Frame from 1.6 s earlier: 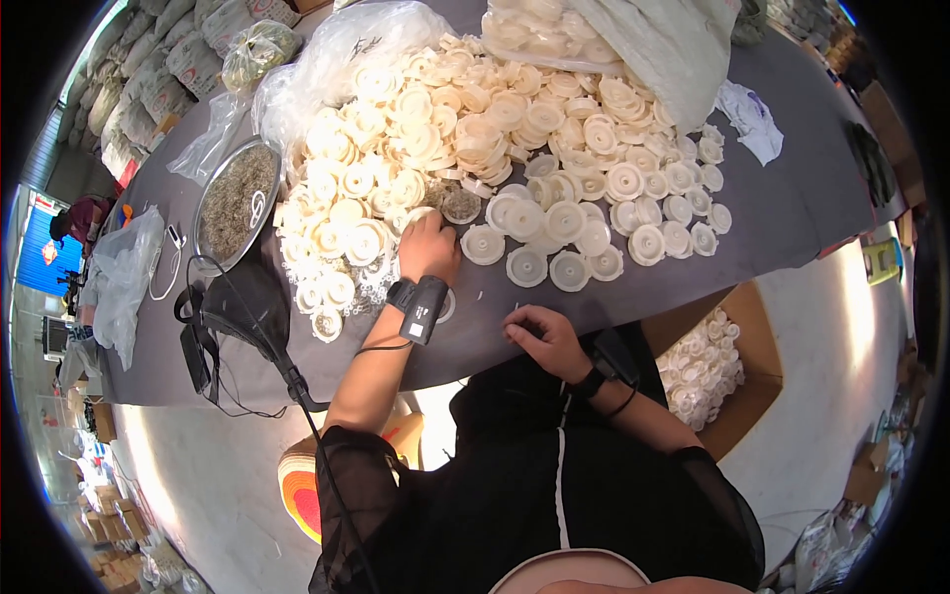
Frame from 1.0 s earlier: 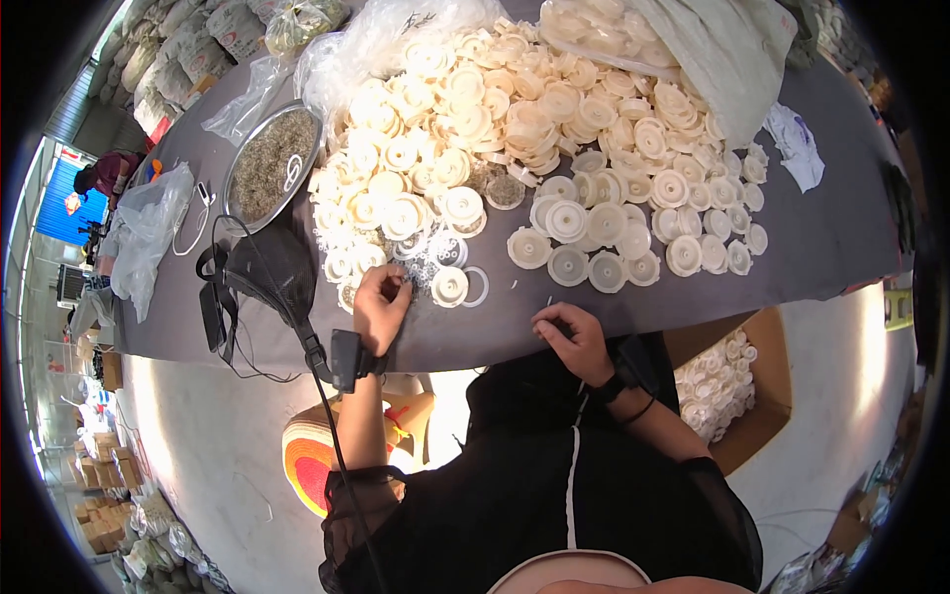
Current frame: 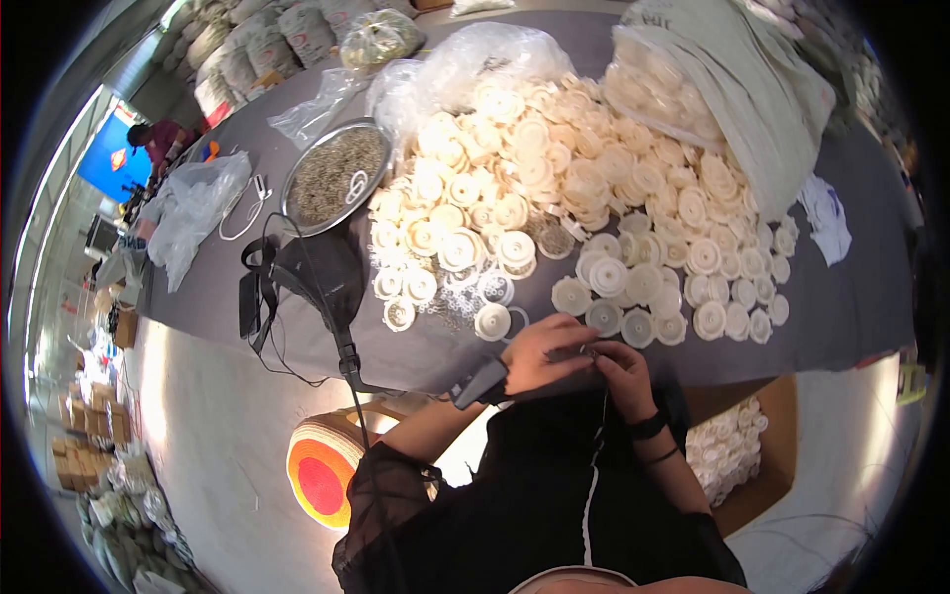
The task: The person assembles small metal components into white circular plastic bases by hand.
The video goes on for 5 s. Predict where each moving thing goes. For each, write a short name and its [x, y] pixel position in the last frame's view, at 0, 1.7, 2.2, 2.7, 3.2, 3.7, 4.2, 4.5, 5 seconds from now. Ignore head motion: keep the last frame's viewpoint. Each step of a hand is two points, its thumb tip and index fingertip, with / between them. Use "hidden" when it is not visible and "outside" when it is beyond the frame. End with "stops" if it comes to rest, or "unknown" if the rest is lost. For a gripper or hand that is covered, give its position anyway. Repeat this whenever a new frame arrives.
small metal spring: [585, 349] [607, 352] hidden hidden hidden hidden [601, 349] stops
left hand: [575, 350]/[585, 328] [385, 231]/[385, 226] [424, 223]/[387, 198] [433, 213]/[400, 191] [415, 213]/[391, 212] [434, 222]/[402, 215] [416, 220]/[398, 213] [400, 215]/[388, 208] [391, 203]/[393, 205]
right hand: [600, 359]/[590, 346] [615, 355]/[607, 349] [618, 347]/[611, 343] [624, 343]/[617, 341] [620, 344]/[615, 340] [622, 346]/[614, 341] [612, 350]/[602, 346] [615, 352]/[604, 347] [605, 350]/[594, 342]

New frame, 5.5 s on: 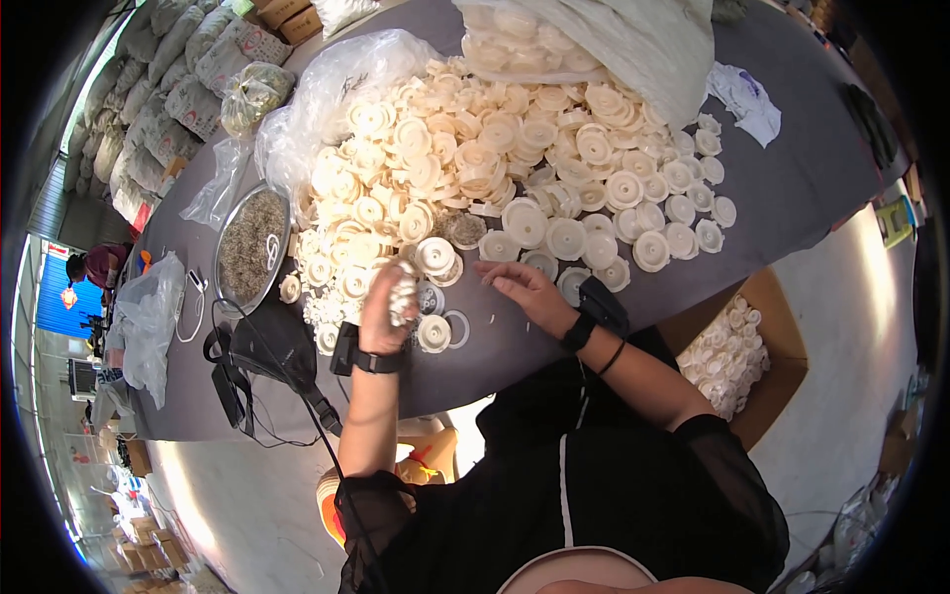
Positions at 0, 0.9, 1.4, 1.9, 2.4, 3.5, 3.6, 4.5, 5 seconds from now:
handful of small white plastic pegs: [402, 297] [487, 301] [480, 297] stops
small white plastic peg: hidden hidden hidden [510, 310] [505, 316] [514, 326] [513, 327] [543, 304] [548, 278]
left hand: [399, 268]/[403, 262] [491, 309]/[486, 286] [487, 327]/[479, 317] [485, 331]/[479, 321] [493, 334]/[488, 322] [501, 336]/[502, 324] [499, 334]/[500, 319] [472, 344]/[468, 334] [545, 357]/[538, 353]
right hand: [497, 284]/[486, 286] [513, 296]/[505, 288] [517, 324]/[516, 309] [512, 320]/[513, 308] [508, 321]/[503, 308] [528, 324]/[516, 317] [524, 329]/[513, 319] [550, 309]/[535, 298] [598, 301]/[589, 286]

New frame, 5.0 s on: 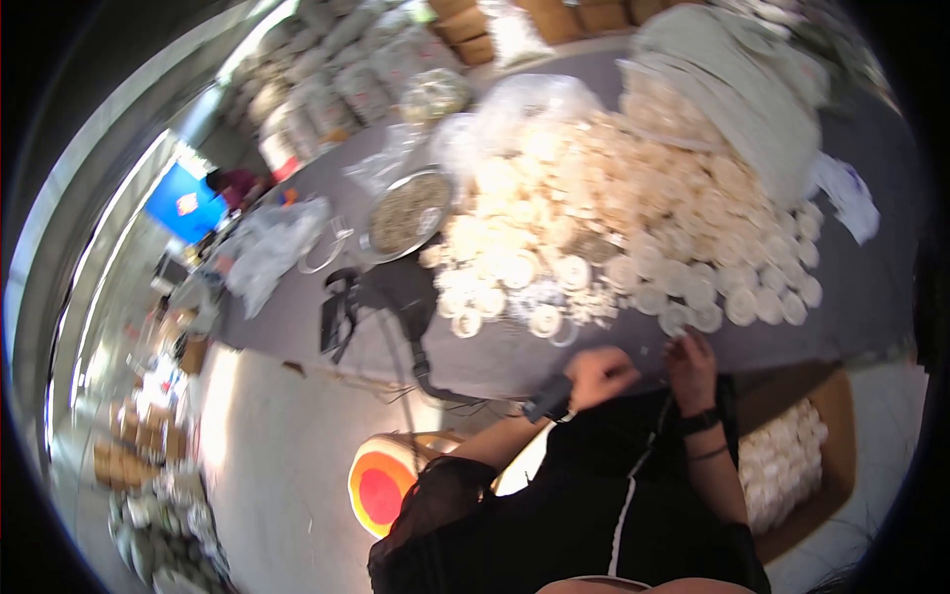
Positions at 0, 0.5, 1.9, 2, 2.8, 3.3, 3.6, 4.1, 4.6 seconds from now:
small white plastic peg: [649, 303] [658, 286] hidden hidden hidden hidden hidden hidden [622, 338]
left hand: [627, 374]/[623, 369] [668, 449]/[684, 429] [666, 384]/[662, 372] [667, 379]/[663, 366] [625, 424]/[637, 405] [684, 452]/[701, 438] [682, 456]/[697, 442] [641, 467]/[656, 456] [563, 360]/[560, 364]
right hand: [685, 339]/[680, 326] [665, 291]/[661, 279] [681, 257]/[675, 247] [687, 261]/[681, 249] [688, 281]/[682, 268] [696, 288]/[691, 274] [687, 288]/[681, 276] [684, 294]/[682, 283] [629, 343]/[625, 335]

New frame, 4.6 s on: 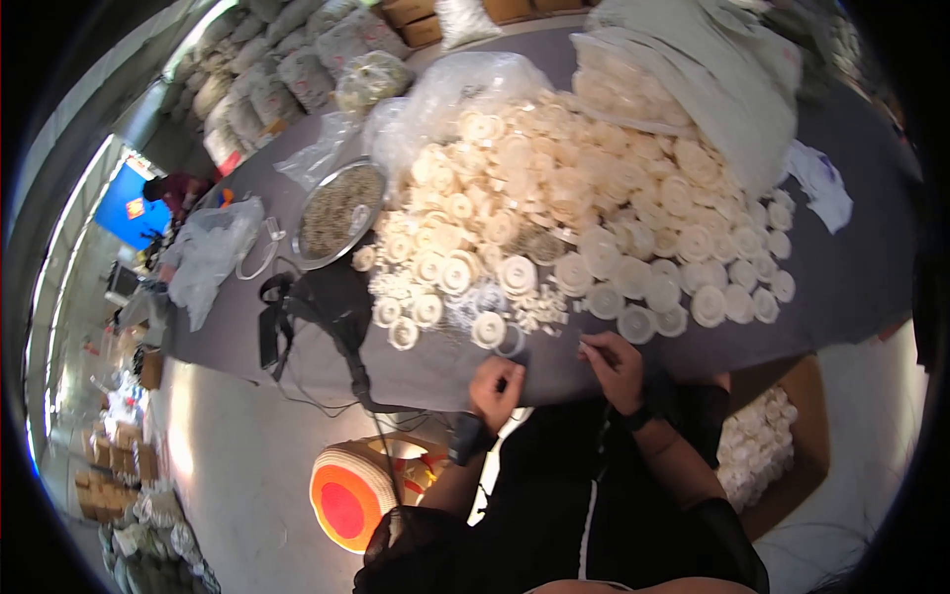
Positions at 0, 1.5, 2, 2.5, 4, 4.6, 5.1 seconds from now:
white circular plastic base: hidden hidden hidden hidden hidden [595, 227] [580, 289]
small white plastic peg: [583, 343] [598, 333] [598, 333] [602, 333] [605, 331] [594, 343] [606, 331]
left hand: [520, 367]/[517, 372] [536, 367]/[527, 366] [536, 367]/[528, 366] [538, 369]/[530, 366] [505, 355]/[512, 361] [594, 259]/[600, 231] [579, 300]/[574, 264]
right hand: [592, 348]/[587, 340] [605, 341]/[600, 333] [605, 339]/[601, 332] [608, 343]/[603, 335] [610, 339]/[606, 331] [599, 354]/[593, 345] [610, 341]/[607, 330]

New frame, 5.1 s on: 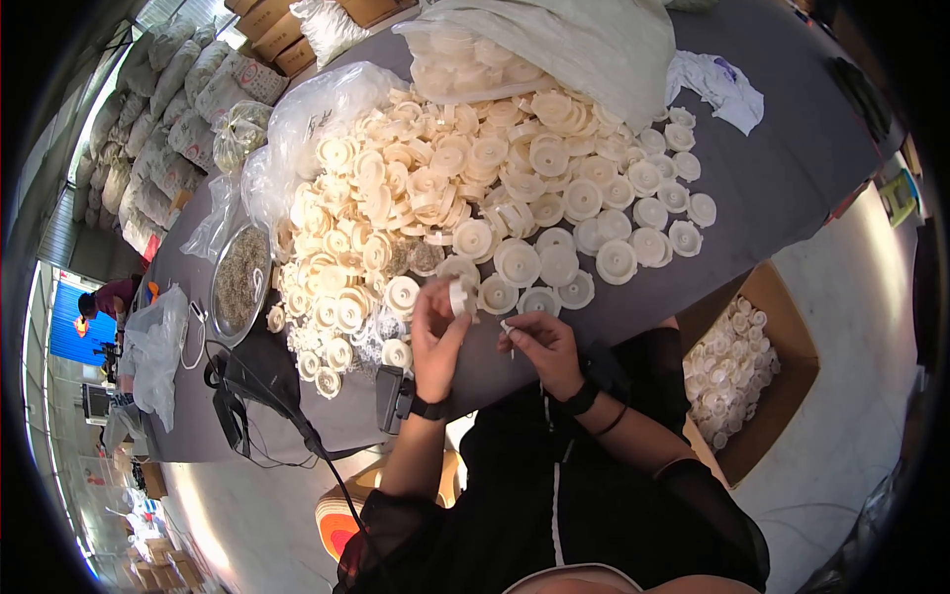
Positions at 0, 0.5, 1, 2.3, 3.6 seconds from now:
white circular plastic base: [459, 297] [479, 351] [484, 365] [513, 348] [482, 378]
left hand: [461, 309]/[444, 274] [468, 367]/[473, 338] [474, 380]/[478, 351] [372, 357]/[373, 353] [460, 376]/[461, 365]
right hand: [512, 335]/[505, 326] [495, 369]/[488, 360] [494, 376]/[495, 343] [511, 352]/[506, 336] [487, 382]/[486, 368]

